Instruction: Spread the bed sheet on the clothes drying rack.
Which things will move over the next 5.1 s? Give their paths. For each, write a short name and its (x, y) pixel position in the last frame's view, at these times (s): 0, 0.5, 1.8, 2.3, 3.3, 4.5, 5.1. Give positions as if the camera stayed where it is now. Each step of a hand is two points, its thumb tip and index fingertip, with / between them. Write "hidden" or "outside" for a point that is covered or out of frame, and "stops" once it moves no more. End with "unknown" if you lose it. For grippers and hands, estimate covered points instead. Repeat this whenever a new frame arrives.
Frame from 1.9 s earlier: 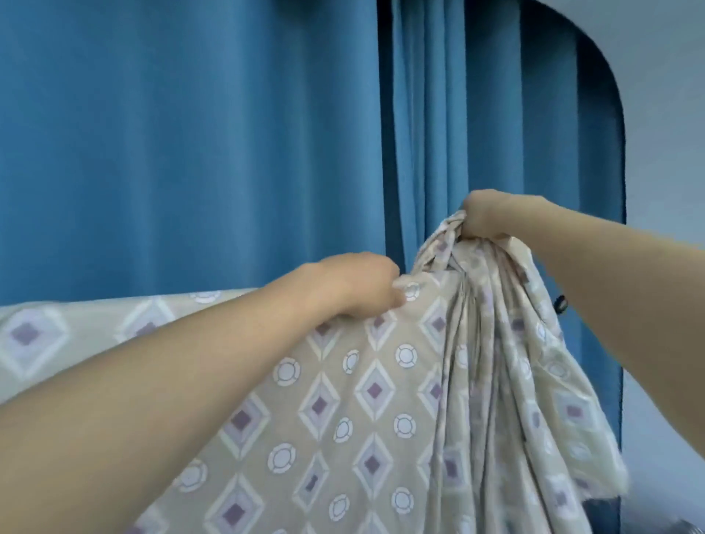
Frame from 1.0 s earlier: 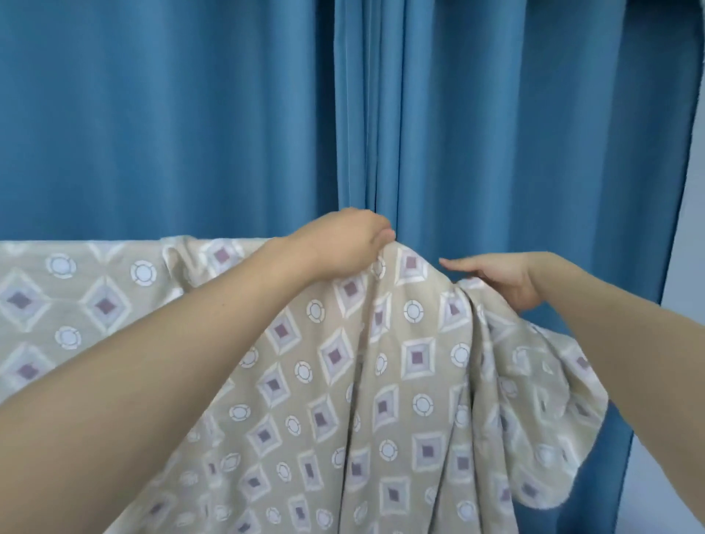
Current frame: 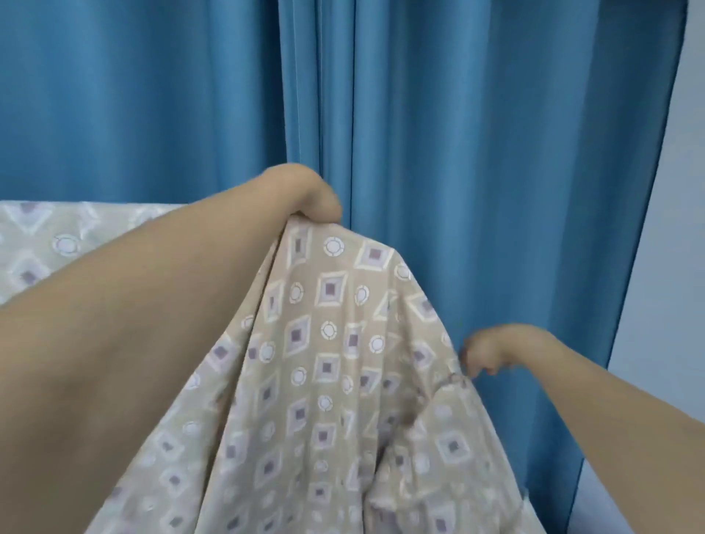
beige diamond-patterned bed sheet: (303, 385) (151, 409) outside (84, 397) (238, 359) (246, 404) (266, 389)
left hand: (326, 222)/(308, 230) (197, 206)/(185, 203) outside (187, 249)/(192, 212) (230, 212)/(229, 214) (413, 304)/(416, 293) (374, 184)/(380, 184)
right hand: (473, 375)/(472, 376) (324, 209)/(307, 213) outside (253, 223)/(277, 225) (341, 264)/(343, 263) (417, 403)/(384, 392) (414, 377)/(411, 388)

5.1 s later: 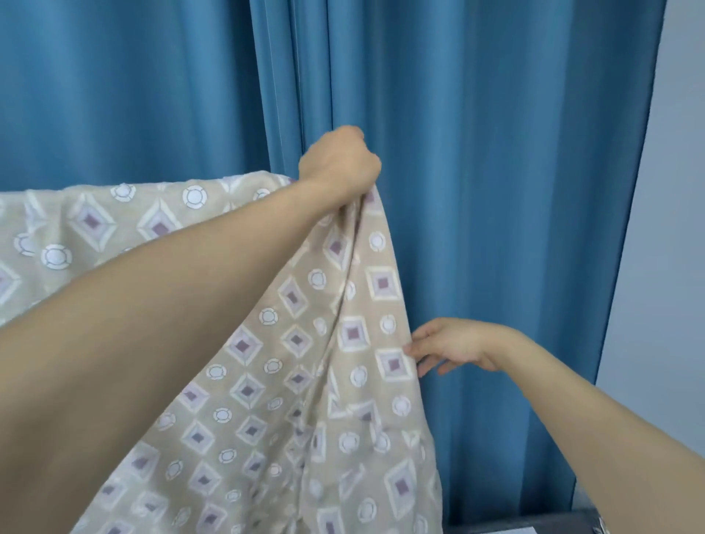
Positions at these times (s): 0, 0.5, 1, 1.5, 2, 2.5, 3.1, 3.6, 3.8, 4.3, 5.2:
beige diamond-patterned bed sheet: (253, 369) (236, 379) (234, 339) (298, 372) (300, 398) (150, 413) (93, 389) (35, 336) (55, 288) (94, 317) outside
left hand: (351, 158)/(357, 158) (372, 238)/(354, 236) (377, 327)/(373, 328) (428, 362)/(453, 323) (420, 493)/(426, 451) (280, 422)/(284, 383) (85, 317)/(60, 337) outside outside (53, 171)/(31, 210) outside
right hand: (404, 351)/(402, 362) (379, 376)/(378, 374) (442, 348)/(463, 370) (513, 442)/(524, 462) outside (347, 326)/(379, 275) (162, 308)/(203, 315) (98, 271)/(161, 230) (156, 175)/(156, 176) (86, 176)/(138, 200) outside

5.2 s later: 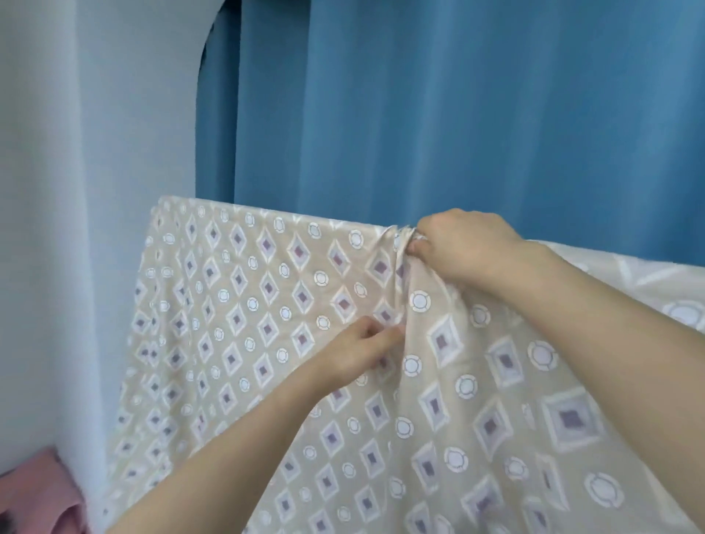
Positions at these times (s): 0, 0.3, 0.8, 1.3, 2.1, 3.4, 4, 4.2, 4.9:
beige diamond-patterned bed sheet: (397, 391) (402, 344) (374, 322) (243, 303) (187, 277) (152, 289) (117, 304) (131, 316) (125, 334)
left hand: (406, 329)/(390, 344) (380, 314)/(357, 330) (351, 255)/(341, 264) (203, 182)/(198, 208) (131, 220)/(125, 237) (153, 297)/(174, 294) (145, 262)/(149, 259) (159, 303)/(159, 307) (152, 307)/(158, 311)
right hand: (409, 233)/(428, 245) (440, 138)/(444, 156) (403, 194)/(423, 222) (257, 254)/(273, 254) (161, 188)/(152, 187) (166, 206)/(187, 196) (151, 273)/(155, 274) (155, 275)/(157, 277) (150, 289)/(164, 290)

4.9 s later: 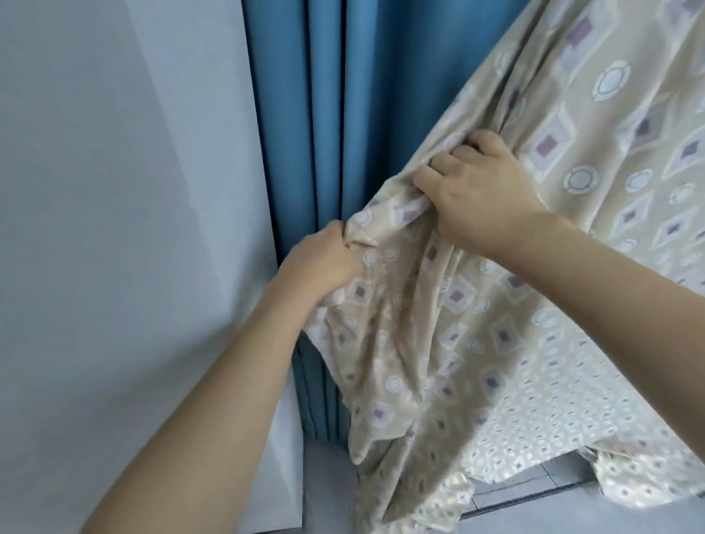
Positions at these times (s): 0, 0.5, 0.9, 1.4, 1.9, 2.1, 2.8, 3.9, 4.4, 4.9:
beige diamond-patterned bed sheet: (540, 303) outside outside outside outside outside outside (662, 332) (626, 342) (588, 316)
left hand: (346, 244)/(345, 246) (560, 157)/(498, 168) (527, 109)/(532, 124) unknown
right hand: (448, 192)/(436, 184) (624, 79)/(589, 136) (691, 30)/outside unknown

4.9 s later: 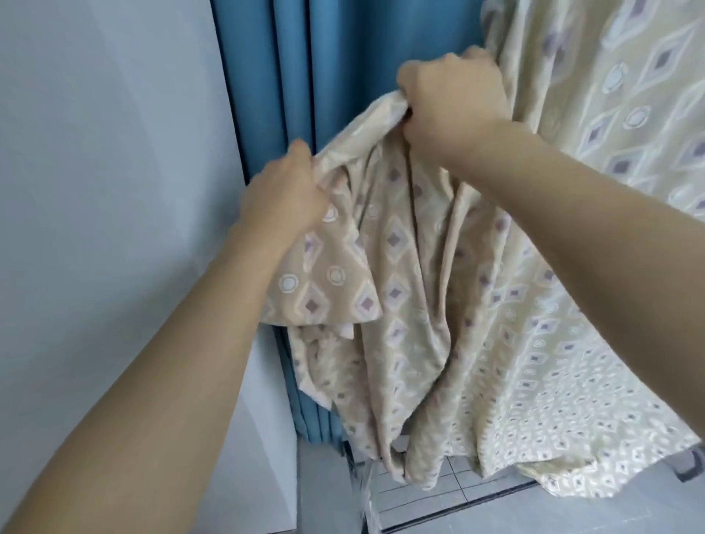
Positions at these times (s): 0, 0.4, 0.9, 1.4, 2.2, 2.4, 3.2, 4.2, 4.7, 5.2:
beige diamond-patterned bed sheet: (518, 286) (486, 252) (486, 205) (590, 176) (643, 139) (610, 139) (666, 125) outside outside outside
left hand: (312, 185)/(304, 178) (259, 179)/(269, 180) (235, 98)/(262, 104) (497, 42)/(458, 34) (477, 62)/(459, 112) outside outside outside outside outside
right hand: (425, 99)/(414, 98) (367, 118)/(371, 130) (403, 77)/(397, 85) outside outside outside outside outside outside outside

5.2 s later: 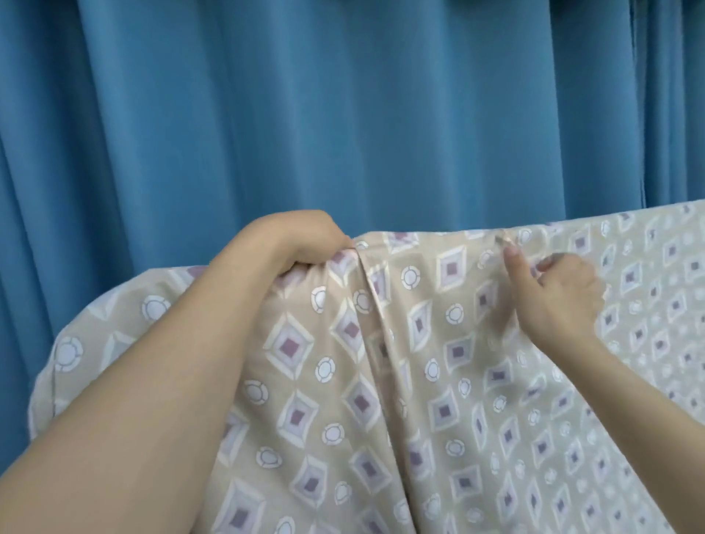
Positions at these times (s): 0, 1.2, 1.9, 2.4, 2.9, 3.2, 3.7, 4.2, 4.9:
beige diamond-patterned bed sheet: (424, 380) (463, 333) (496, 339) (515, 339) (574, 322) (603, 314) (590, 314) (621, 315) (619, 319)
left hand: (351, 238)/(335, 265) (433, 230)/(415, 268) (485, 240)/(454, 269) (523, 235)/(491, 245) (555, 209)/(540, 236) (601, 207)/(590, 223) (580, 219)/(565, 235) (622, 206)/(600, 220) (576, 212)/(587, 213)
right hand: (510, 246)/(534, 274) (449, 239)/(459, 259) (527, 208)/(547, 239) (565, 201)/(583, 233) (643, 210)/(635, 223) (628, 192)/(638, 211) (584, 221)/(601, 227) (635, 200)/(654, 218) (684, 204)/(673, 208)

